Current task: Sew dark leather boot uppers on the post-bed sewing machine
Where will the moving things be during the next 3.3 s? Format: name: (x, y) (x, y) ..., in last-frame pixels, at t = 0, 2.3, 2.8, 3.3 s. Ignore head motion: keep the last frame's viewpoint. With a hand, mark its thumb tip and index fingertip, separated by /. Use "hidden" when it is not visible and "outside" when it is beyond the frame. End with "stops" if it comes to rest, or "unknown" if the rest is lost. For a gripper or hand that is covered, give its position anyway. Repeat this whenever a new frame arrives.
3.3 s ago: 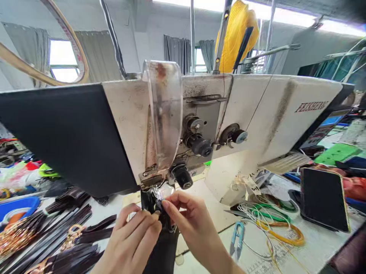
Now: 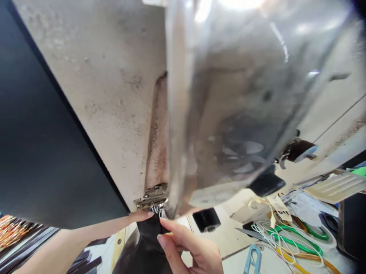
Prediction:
dark leather boot upper: hidden (149, 251) (148, 259) (135, 273)

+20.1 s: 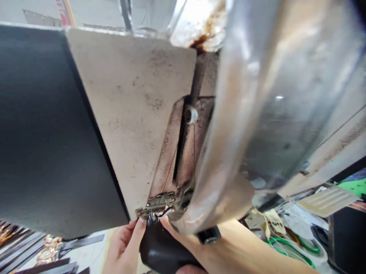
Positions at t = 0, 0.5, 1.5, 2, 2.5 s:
dark leather boot upper: (169, 248) (168, 249) (190, 256) (183, 263) (158, 258)
left hand: (145, 219)/(145, 220) (145, 223)/(150, 236) (160, 224)/(164, 251) (157, 224)/(157, 251) (148, 223)/(149, 229)
right hand: (172, 262)/(173, 234) (179, 264)/(163, 224) unknown

